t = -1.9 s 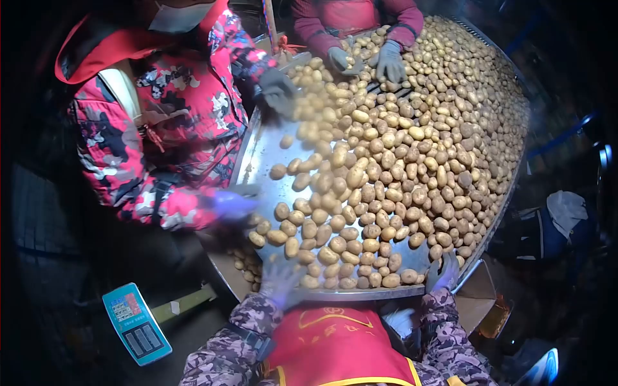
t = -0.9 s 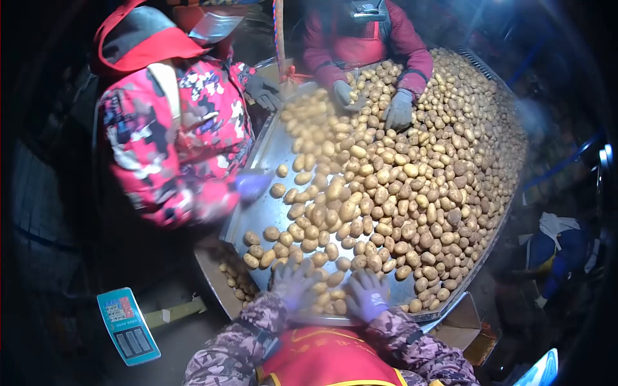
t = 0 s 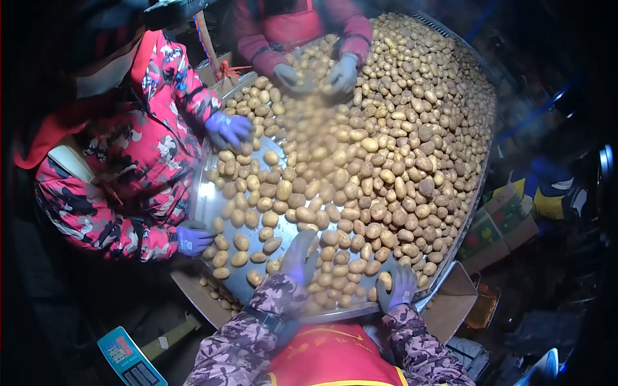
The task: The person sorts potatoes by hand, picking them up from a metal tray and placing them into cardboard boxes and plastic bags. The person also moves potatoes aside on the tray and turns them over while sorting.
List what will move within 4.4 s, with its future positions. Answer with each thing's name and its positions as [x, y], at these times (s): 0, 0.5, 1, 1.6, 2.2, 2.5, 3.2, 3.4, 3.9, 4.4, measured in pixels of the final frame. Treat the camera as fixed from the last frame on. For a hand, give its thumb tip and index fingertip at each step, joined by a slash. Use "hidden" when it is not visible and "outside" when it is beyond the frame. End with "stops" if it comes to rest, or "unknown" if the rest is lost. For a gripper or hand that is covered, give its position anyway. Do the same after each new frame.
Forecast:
handful of large potatoes: hidden hidden hidden [288, 286] [275, 303] [276, 307] [264, 320] [261, 323] [262, 324] [269, 309]
left hand: [316, 253]/[310, 231] [293, 261]/[297, 253] [290, 277]/[294, 262] [279, 270]/[296, 267] [270, 285]/[280, 274] [270, 283]/[280, 277] [259, 299]/[262, 287] [254, 302]/[262, 287] [253, 309]/[262, 302] [255, 291]/[274, 292]
right hand: [380, 282]/[393, 269] [338, 280]/[340, 262] [303, 234]/[297, 214] [284, 215]/[277, 200] [268, 204]/[264, 192] [264, 263]/[255, 252] [236, 217]/[233, 208] [246, 220]/[244, 212] [282, 266]/[270, 248] [358, 300]/[358, 281]

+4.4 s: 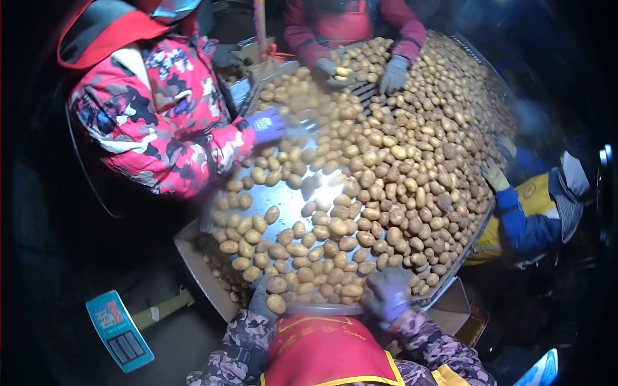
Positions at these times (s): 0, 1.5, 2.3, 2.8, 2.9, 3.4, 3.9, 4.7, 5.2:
handful of large potatoes: [276, 295] [316, 283] [284, 270] [291, 279] [292, 278] [293, 278] [297, 278] [324, 275] [307, 269]
left hand: [265, 276]/[284, 279] [319, 272]/[324, 259] [262, 250]/[289, 247] [272, 260]/[294, 260] [274, 258]/[296, 259] [284, 252]/[304, 253] [279, 261]/[298, 260] [309, 249]/[326, 251] [295, 247]/[314, 248]
right hand: [367, 298]/[369, 280] [368, 286]/[379, 267] [306, 242]/[306, 229] [324, 225]/[331, 202] [323, 250]/[330, 227] [338, 227]/[339, 215] [313, 216]/[312, 203] [361, 248]/[368, 229] [341, 203]/[347, 191]

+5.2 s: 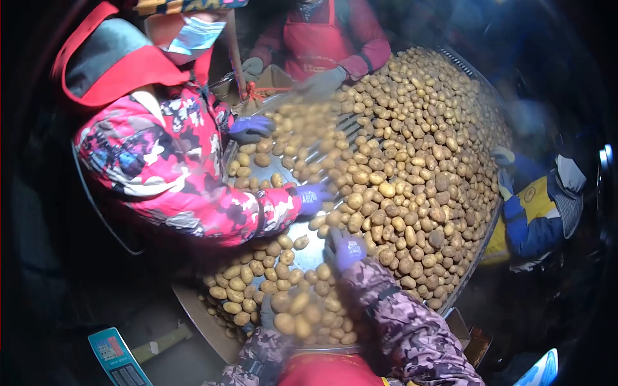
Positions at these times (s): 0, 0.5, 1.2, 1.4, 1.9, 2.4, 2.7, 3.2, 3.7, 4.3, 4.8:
handful of large potatoes: [295, 315] [292, 324] [291, 329] [293, 330] [295, 330] [297, 331] [296, 333] [297, 332] [298, 330] [303, 336] [324, 346]
small handful of potatoes: hidden hidden hidden hidden hidden hidden hidden hidden hidden [351, 330] [377, 354]
left hand: [281, 294]/[301, 294] [276, 302]/[295, 302] [274, 304]/[294, 303] [274, 303]/[295, 302] [279, 305]/[299, 305] [279, 304]/[299, 304] [278, 307]/[299, 307] [280, 305]/[302, 304] [280, 304]/[302, 304] [284, 314]/[308, 314] [317, 329]/[332, 326]
right hand: [326, 250]/[332, 237] [343, 323]/[338, 323] [372, 297]/[373, 280] [403, 301]/[419, 280] [365, 335]/[370, 318] [342, 280]/[344, 268] [364, 292]/[361, 296] [357, 302]/[353, 299] [318, 309]/[321, 293] [376, 320]/[352, 313] [393, 347]/[382, 338]

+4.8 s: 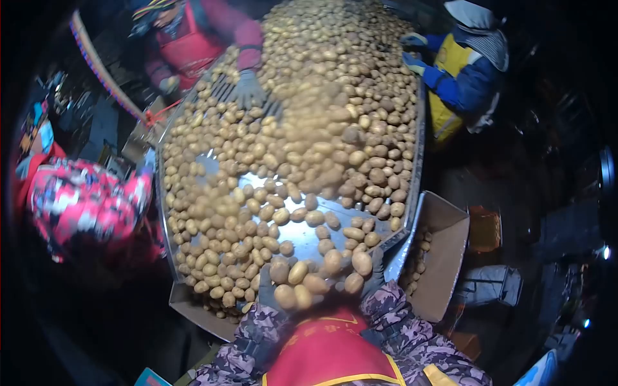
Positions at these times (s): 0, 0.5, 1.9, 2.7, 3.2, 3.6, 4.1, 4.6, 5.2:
open cardboard box with plastic liner: [433, 257] [433, 257] [422, 258] [418, 258] [431, 234] stops
handful of large potatoes: [296, 285] [390, 273] hidden hidden hidden hidden hidden hidden hidden
small handful of potatoes: [350, 268] [447, 283] hidden hidden hidden hidden hidden hidden hidden
left hand: [277, 269]/[293, 262] [376, 250]/[385, 254] [366, 271]/[367, 276] [288, 294]/[283, 286] [266, 286]/[246, 269] [261, 239]/[243, 222] [341, 256]/[335, 235] [312, 305]/[315, 289] [283, 314]/[279, 296]
right hand: [358, 253]/[346, 250] [449, 281]/[442, 276] [401, 298]/[399, 298] [426, 216]/[431, 206] [359, 229]/[363, 216] stops

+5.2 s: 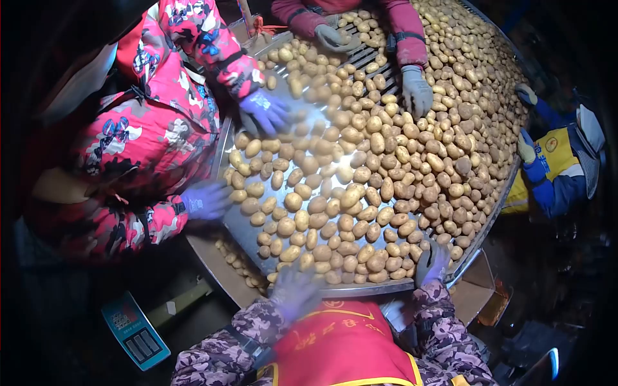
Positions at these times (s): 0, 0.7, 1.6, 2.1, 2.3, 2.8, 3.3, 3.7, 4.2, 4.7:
handful of oblong potatoes: hidden hidden hidden hidden [340, 194] [332, 285] [332, 288] [346, 295] [316, 304] [311, 309]
left hand: [314, 299]/[319, 281] [322, 241]/[320, 216] [363, 250]/[367, 230] [356, 198]/[343, 183] [353, 198]/[339, 180] [336, 276]/[341, 267] [332, 273]/[342, 270] [350, 297]/[349, 274] [310, 295]/[318, 292] [310, 304]/[314, 291]
right hand: [426, 251]/[432, 243] [392, 231]/[399, 210] [424, 262]/[434, 248] [427, 261]/[436, 251] [429, 263]/[439, 251] [387, 269]/[387, 254] [404, 239]/[407, 229] [373, 295]/[370, 290] [352, 288]/[346, 262] [373, 288]/[376, 277]

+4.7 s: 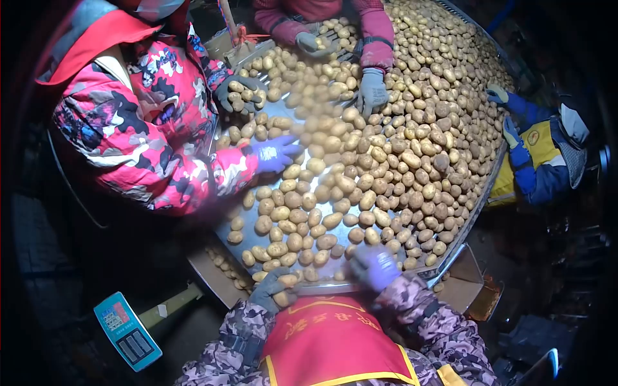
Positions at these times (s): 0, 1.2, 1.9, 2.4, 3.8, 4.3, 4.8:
handful of oblong potatoes: [285, 289] [321, 266] [323, 266] [324, 262] [289, 230] [294, 227] [292, 234]
left hand: [284, 282]/[289, 271] [324, 252]/[330, 257] [324, 247]/[333, 254] [320, 244]/[332, 249] [289, 211]/[308, 213] [289, 208]/[304, 211] [281, 215]/[301, 213]
right hand: [350, 268]/[353, 258] [380, 224]/[385, 197] [375, 180]/[372, 153] [371, 172]/[367, 160] [334, 174]/[333, 171] [331, 168]/[332, 160] [321, 173]/[326, 165]

